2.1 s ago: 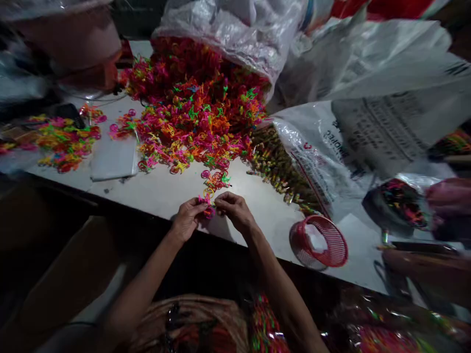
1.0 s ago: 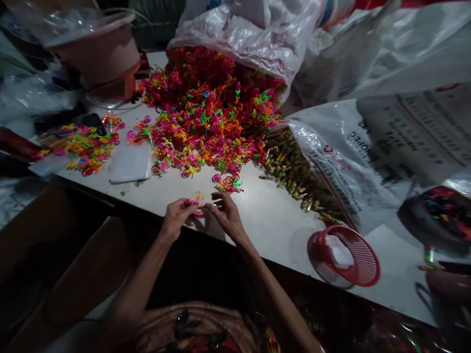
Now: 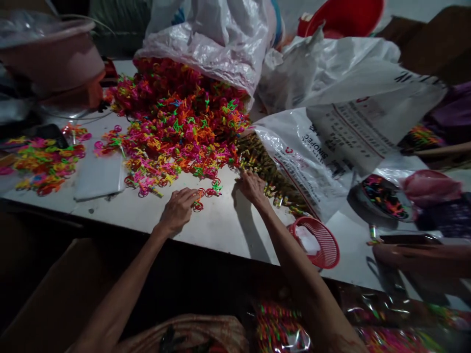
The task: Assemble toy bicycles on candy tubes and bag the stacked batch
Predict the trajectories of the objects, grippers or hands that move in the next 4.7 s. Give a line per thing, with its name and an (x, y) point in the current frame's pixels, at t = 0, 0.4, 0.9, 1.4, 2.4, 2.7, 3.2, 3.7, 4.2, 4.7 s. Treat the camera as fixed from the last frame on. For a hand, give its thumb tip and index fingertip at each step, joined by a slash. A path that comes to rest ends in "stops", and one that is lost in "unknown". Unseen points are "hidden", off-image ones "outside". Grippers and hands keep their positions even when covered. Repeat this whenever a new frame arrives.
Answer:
toy bicycle with magenta wheels: (193, 188) (191, 189) (175, 194) (99, 136) hidden hidden hidden hidden hidden hidden
orange toy bicycle with red wheels: (198, 201) (198, 201) (198, 201) (198, 201) (202, 212) (202, 220) (177, 208) hidden hidden hidden
gold candy tube: (239, 179) (222, 200) (222, 202) (220, 200) (211, 211) (210, 217) (186, 206) hidden hidden hidden
green toy bicycle with red wheels: (214, 188) (214, 188) (214, 188) (214, 188) (214, 188) (214, 188) (214, 188) (217, 175) (192, 199) (199, 210)
gold candy tube: hidden hidden hidden hidden hidden hidden hidden hidden (224, 191) (223, 202)
left hand: (188, 204)/(203, 194) (186, 194)/(196, 189) (172, 198)/(179, 190) (109, 153)/(106, 141) (204, 211)/(201, 212) (205, 219)/(205, 216) (175, 202)/(172, 205) (228, 190)/(228, 178) (198, 197)/(196, 199) (205, 211)/(202, 212)
right hand: (240, 179)/(238, 178) (223, 199)/(223, 201) (221, 201)/(222, 204) (220, 202)/(221, 201) (214, 208)/(213, 211) (211, 212)/(212, 216) (196, 206)/(195, 206) (244, 166)/(246, 162) (230, 198)/(225, 193) (227, 200)/(227, 199)

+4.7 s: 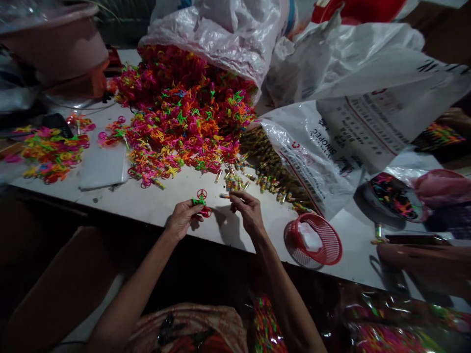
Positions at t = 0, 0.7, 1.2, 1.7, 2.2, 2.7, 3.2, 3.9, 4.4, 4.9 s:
green toy bicycle with red wheels: (201, 203) (202, 207) (188, 204) hidden hidden hidden hidden hidden hidden hidden
gold candy tube: (225, 196) (211, 209) (197, 207) hidden hidden hidden hidden hidden hidden hidden
green toy bicycle with red wheels: hidden hidden hidden hidden (205, 191) (205, 210) (196, 210) (184, 203) (152, 182) (144, 177)
gold candy tube: hidden hidden hidden (229, 180) (221, 193) (213, 211) (203, 211) (191, 203) (162, 187) hidden
left hand: (207, 205)/(204, 205) (206, 211)/(204, 208) (189, 203)/(184, 201) unknown
right hand: (230, 194)/(229, 193) (215, 208)/(214, 207) (201, 204)/(200, 200) (230, 182)/(232, 183) (223, 192)/(222, 193) (213, 209)/(211, 209) (202, 210)/(202, 212) (189, 201)/(190, 203) (210, 192)/(211, 185) (235, 191)/(234, 193)

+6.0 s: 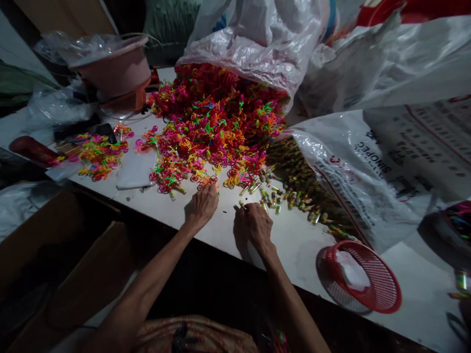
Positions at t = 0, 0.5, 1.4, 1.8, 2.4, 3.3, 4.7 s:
orange toy bicycle with red and green wheels: (211, 183) (221, 214) (221, 218) (218, 218) (216, 221) (177, 190) (177, 190)
gold candy tube: (243, 206) (229, 214) (227, 220) (225, 220) (222, 223) hidden (189, 196)
orange and green toy bicycle: hidden hidden hidden hidden hidden (213, 179) (218, 224)
gold candy tube: hidden hidden hidden hidden hidden (263, 211) (226, 224)
left hand: (216, 195)/(217, 187) (223, 215)/(221, 212) (223, 217)/(219, 218) (220, 217)/(216, 218) (219, 221)/(215, 222) (214, 188)/(217, 185) (223, 222)/(222, 219)
right hand: (243, 209)/(242, 211) (229, 212)/(227, 212) (228, 222)/(227, 217) (226, 222)/(226, 217) (222, 222)/(223, 221) (259, 212)/(258, 210) (229, 225)/(231, 221)

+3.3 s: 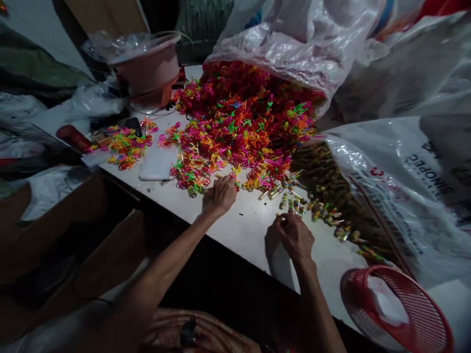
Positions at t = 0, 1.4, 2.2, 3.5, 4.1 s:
orange and green toy bicycle: (233, 179) (236, 226) (211, 153) hidden hidden
gold candy tube: (283, 219) (244, 228) hidden hidden hidden
yellow toy bicycle: hidden hidden hidden (225, 175) (178, 159)
left hand: (233, 188)/(236, 187) (241, 225)/(239, 221) (218, 161)/(221, 151) (221, 176)/(227, 176) (173, 159)/(175, 156)
right hand: (278, 219)/(278, 217) (247, 229)/(249, 225) (265, 216)/(265, 213) (236, 213)/(232, 210) (237, 213)/(233, 210)

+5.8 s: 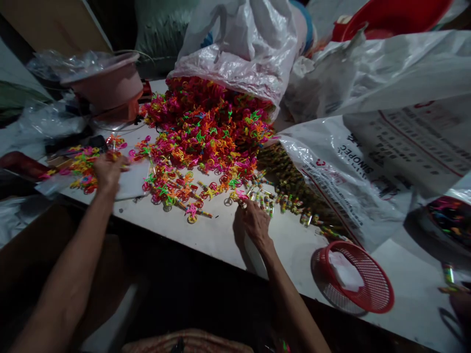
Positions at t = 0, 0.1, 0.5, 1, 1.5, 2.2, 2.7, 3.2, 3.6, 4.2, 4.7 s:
pink toy bicycle with red and yellow wheels: (236, 197) (236, 197) (236, 197) (236, 197) (234, 202) (231, 230) (216, 229) hidden hidden hidden hidden
gold candy tube: hidden hidden (241, 213) (240, 213) (250, 216) (237, 232) (223, 229) hidden hidden hidden hidden
orange toy bicycle: hidden hidden hidden hidden hidden hidden hidden (223, 185) (226, 186) (229, 222) (229, 222)
green toy bicycle with pink and red wheels: hidden hidden hidden hidden hidden hidden hidden (235, 182) (235, 182) (226, 195) (237, 215)
gold candy tube: hidden hidden hidden hidden hidden hidden hidden hidden hidden (249, 211) (240, 223)
right hand: (244, 210)/(241, 201) (243, 208)/(242, 201) (242, 214)/(243, 206) (241, 217)/(240, 218) (248, 215)/(245, 217) (240, 231)/(237, 229) (221, 230)/(220, 230) (251, 198)/(252, 194) (252, 205)/(251, 203) (248, 213)/(248, 214) (236, 224)/(233, 222)

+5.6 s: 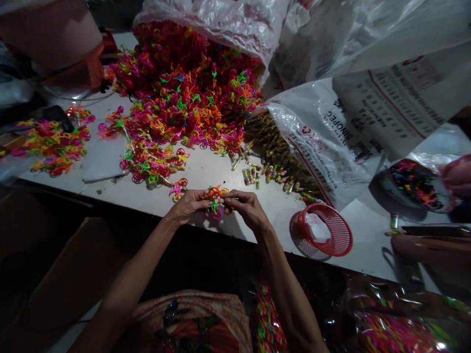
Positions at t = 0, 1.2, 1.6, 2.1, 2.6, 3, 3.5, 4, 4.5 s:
orange toy bicycle with yellow wheels: hidden (220, 190) (215, 194) (213, 198) (160, 168) hidden hidden hidden hidden
gold candy tube: hidden (242, 186) (224, 195) (220, 199) hidden hidden hidden hidden hidden
yellow toy bicycle with red wheels: hidden hidden hidden hidden hidden hidden (227, 179) (224, 187) (221, 197)
gold candy tube: hidden hidden hidden hidden hidden (245, 167) (251, 183) (240, 190) (230, 199)
left hand: (217, 206)/(219, 201) (223, 192)/(216, 190) (218, 197)/(214, 195) (217, 201)/(212, 199) (166, 165)/(164, 157) (222, 157)/(231, 147) (213, 175)/(224, 169) (228, 189)/(225, 186) (225, 201)/(221, 194)
right hand: (224, 200)/(221, 199) (241, 180)/(243, 181) (227, 194)/(229, 192) (224, 196)/(225, 195) (236, 165)/(236, 164) (242, 169)/(239, 168) (250, 187)/(248, 187) (241, 194)/(239, 195) (234, 195)/(231, 198)

